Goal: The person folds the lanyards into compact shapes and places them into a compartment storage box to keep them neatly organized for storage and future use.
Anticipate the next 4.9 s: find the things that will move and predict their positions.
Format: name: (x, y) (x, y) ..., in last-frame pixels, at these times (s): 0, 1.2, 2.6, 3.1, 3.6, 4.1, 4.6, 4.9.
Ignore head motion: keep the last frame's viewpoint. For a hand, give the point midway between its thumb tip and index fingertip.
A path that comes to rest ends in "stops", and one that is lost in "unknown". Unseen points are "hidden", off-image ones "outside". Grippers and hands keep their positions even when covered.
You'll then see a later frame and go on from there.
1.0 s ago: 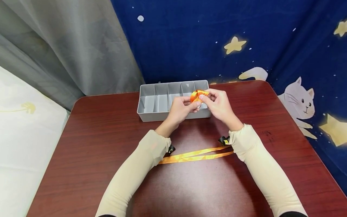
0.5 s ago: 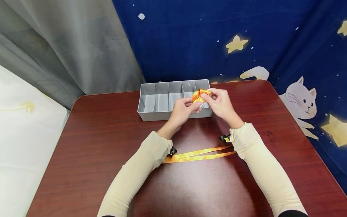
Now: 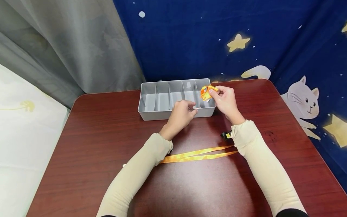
orange lanyard with white clip: (207, 93) (204, 100) stops
left hand: (193, 107) (187, 109) (187, 109) (188, 109) (192, 128) (188, 150) (184, 153) (184, 152)
right hand: (207, 91) (203, 98) (198, 99) (202, 90) (204, 100) (206, 109) (199, 124) (200, 145)

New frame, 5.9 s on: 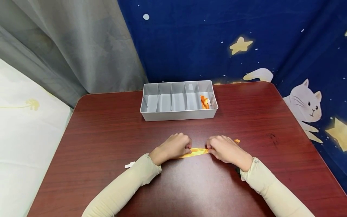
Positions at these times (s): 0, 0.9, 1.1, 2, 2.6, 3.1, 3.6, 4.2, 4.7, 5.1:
orange lanyard with white clip: (194, 153) (194, 146) (194, 144) (195, 131) (194, 128) (195, 129) (192, 126) (190, 119) (188, 119) (185, 115)
left hand: (186, 152) (186, 151) (186, 149) (186, 131) (185, 132) (186, 134) (181, 130) (179, 117) (179, 108) (179, 103)
right hand: (206, 151) (207, 146) (208, 144) (210, 135) (212, 129) (214, 128) (215, 126) (208, 131) (195, 138) (188, 127)

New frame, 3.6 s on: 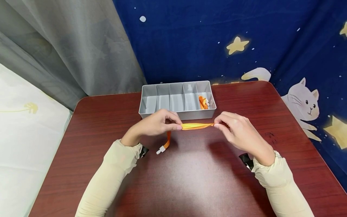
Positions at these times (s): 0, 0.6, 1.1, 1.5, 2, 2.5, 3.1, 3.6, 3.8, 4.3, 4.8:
orange lanyard with white clip: (190, 127) (187, 119) (184, 119) (181, 115) (182, 114) (179, 116) (178, 113) (176, 111) (176, 113) (178, 112) (177, 110)
left hand: (179, 130) (176, 117) (175, 108) (174, 103) (176, 102) (177, 99) (174, 97) (173, 96) (172, 96) (166, 93) (166, 80)
right hand: (213, 126) (205, 131) (192, 138) (185, 127) (180, 118) (176, 119) (175, 118) (173, 118) (173, 120) (175, 113) (175, 112)

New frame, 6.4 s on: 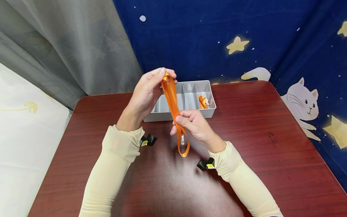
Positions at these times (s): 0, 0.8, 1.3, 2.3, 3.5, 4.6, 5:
orange lanyard with white clip: (175, 113) (178, 109) (177, 108) (181, 109) (189, 104) (192, 107) (192, 107)
left hand: (166, 73) (160, 78) (158, 77) (162, 91) (175, 110) (194, 123) (194, 119)
right hand: (172, 122) (175, 118) (173, 117) (176, 115) (191, 99) (194, 92) (190, 91)

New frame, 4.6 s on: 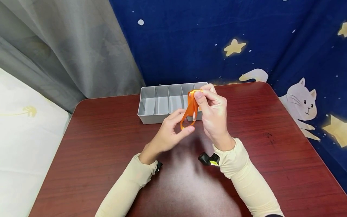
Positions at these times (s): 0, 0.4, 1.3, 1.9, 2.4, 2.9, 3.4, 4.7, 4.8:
left hand: (192, 124) (192, 120) (186, 120) (186, 122) (181, 121) (183, 122) (183, 120) (181, 118) (180, 116)

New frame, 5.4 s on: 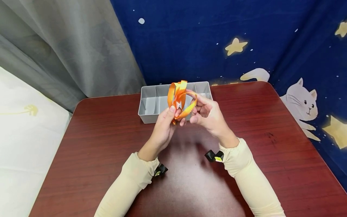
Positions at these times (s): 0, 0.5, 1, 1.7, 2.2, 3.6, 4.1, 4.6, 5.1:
orange lanyard with white clip: (181, 101) (188, 105) (191, 107) (185, 117) (184, 120) (183, 119) (180, 114) (183, 106) (182, 106)
left hand: (174, 112) (184, 116) (187, 120) (182, 118) (181, 117) (185, 122) (181, 118) (182, 111) (181, 109)
right hand: (185, 102) (184, 107) (184, 106) (187, 106) (186, 109) (183, 115) (181, 110) (181, 102) (180, 104)

